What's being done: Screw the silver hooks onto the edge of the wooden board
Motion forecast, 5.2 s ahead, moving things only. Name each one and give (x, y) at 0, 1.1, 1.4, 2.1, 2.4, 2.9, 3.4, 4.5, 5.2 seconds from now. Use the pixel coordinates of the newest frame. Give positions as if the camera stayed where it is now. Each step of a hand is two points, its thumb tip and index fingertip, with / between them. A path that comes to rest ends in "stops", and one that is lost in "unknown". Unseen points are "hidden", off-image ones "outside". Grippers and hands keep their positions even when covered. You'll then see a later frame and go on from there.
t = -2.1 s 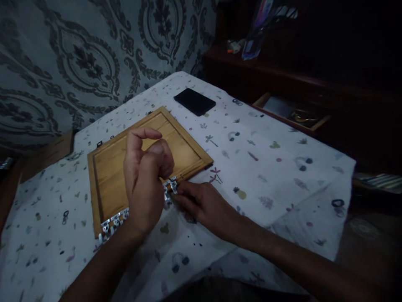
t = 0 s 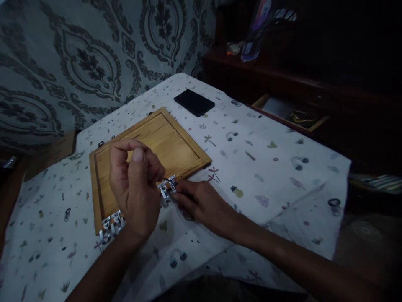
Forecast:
yellow and black screwdriver: (153, 172) (162, 164) (154, 167) (154, 170) (154, 170) (160, 163) (150, 167) (154, 171) (156, 174)
left hand: (142, 143)/(144, 154) (169, 148)/(170, 154) (151, 150)/(154, 154) (153, 149)/(148, 153) (157, 150)/(153, 155) (171, 148)/(170, 153) (149, 147)/(145, 153) (138, 143)/(147, 152) (147, 147)/(161, 155)

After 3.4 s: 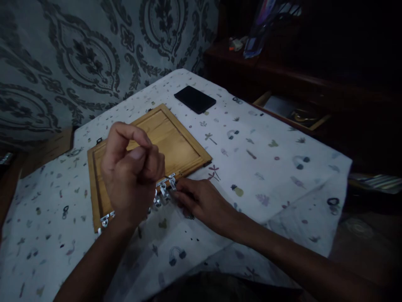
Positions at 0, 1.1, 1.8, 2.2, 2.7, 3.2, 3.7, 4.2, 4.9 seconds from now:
yellow and black screwdriver: (149, 165) (154, 169) (155, 172) (161, 173) (165, 167) (143, 163) (152, 169) stops
left hand: (149, 144)/(144, 150) (137, 140)/(146, 149) (146, 143)/(161, 153) (166, 152)/(186, 157) (178, 150)/(188, 167) (131, 129)/(145, 143) (142, 139)/(149, 150) (133, 138)/(149, 150) (146, 152)/(160, 161)

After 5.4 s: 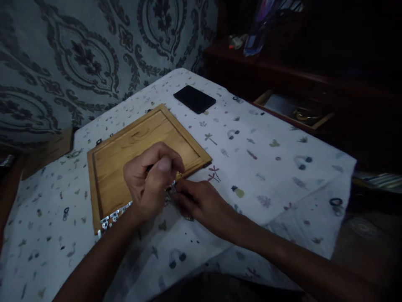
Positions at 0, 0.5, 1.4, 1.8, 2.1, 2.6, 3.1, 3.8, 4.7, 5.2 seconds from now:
left hand: (168, 155)/(181, 171) (146, 137)/(154, 161) (131, 147)/(145, 161) (138, 155)/(150, 170) (151, 151)/(160, 169) (167, 144)/(167, 171) unknown

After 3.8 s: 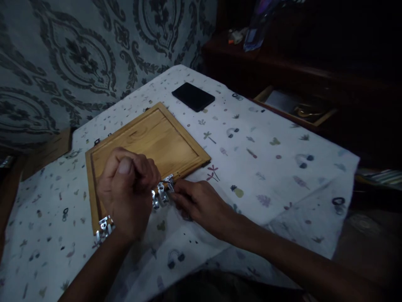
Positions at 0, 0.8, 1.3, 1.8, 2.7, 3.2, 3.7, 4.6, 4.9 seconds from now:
yellow and black screwdriver: (148, 176) (150, 181) (155, 177) (171, 183) (144, 172) (145, 174) (152, 168) (135, 169) (147, 174)
left hand: (135, 150)/(142, 176) (160, 163)/(159, 194) (172, 163)/(156, 190) (201, 182)/(172, 196) (132, 145)/(125, 182) (138, 152)/(133, 188) (163, 149)/(147, 181) (128, 136)/(110, 179) (141, 149)/(129, 185)

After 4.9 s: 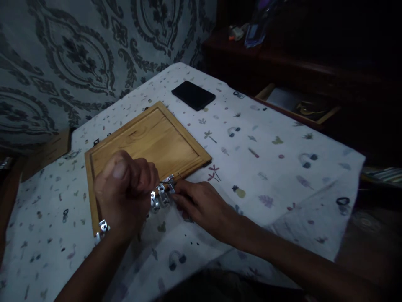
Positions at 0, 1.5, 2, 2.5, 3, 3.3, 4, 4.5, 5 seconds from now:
yellow and black screwdriver: (146, 177) (159, 169) (149, 171) (147, 167) (145, 171) (145, 171) (150, 162) (161, 156) (164, 166)
left hand: (139, 152)/(127, 189) (172, 157)/(155, 185) (141, 140)/(131, 175) (139, 136)/(127, 172) (128, 145)/(126, 178) (126, 145)/(126, 180) (153, 136)/(137, 172) (178, 141)/(157, 170) (181, 158)/(169, 178)

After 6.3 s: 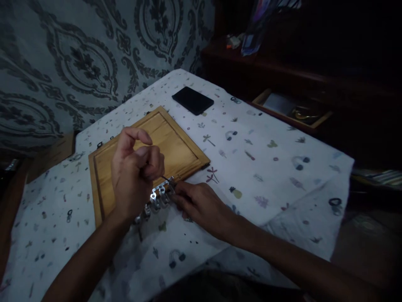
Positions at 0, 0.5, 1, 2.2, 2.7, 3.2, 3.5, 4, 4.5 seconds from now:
yellow and black screwdriver: (154, 169) (126, 206) (175, 202) (141, 157) (145, 163) (137, 173) (142, 171) (127, 185) (136, 176)
left hand: (153, 144)/(143, 147) (122, 182)/(120, 195) (163, 219)/(151, 190) (176, 196)/(167, 185) (176, 196)/(166, 188) stops
right hand: (176, 196)/(178, 206) (177, 196)/(174, 192) (178, 214)/(176, 199) (125, 133)/(152, 159) (133, 134)/(158, 170) (122, 159)/(152, 181) (133, 149)/(148, 168) (108, 175)/(142, 192) (119, 141)/(152, 174)

